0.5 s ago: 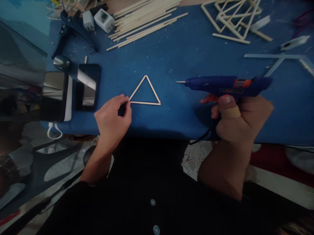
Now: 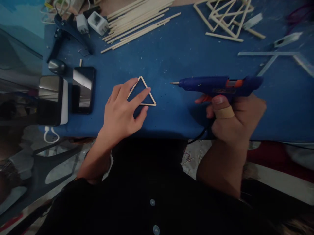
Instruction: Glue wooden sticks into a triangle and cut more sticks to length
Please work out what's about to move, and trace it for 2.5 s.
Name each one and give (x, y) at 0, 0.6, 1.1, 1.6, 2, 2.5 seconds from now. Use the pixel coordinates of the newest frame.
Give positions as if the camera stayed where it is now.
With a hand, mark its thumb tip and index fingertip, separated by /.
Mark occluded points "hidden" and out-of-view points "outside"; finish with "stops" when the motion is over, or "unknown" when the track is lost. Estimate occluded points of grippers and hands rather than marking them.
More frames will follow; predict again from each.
blue hot glue gun: (218, 87) (219, 87) (219, 87) (219, 87) (234, 87) (190, 52)
left hand: (143, 107)/(148, 89) (144, 103)/(155, 92) (144, 103)/(155, 92) (132, 108)/(130, 74) (130, 106)/(131, 77) (145, 112)/(149, 87)

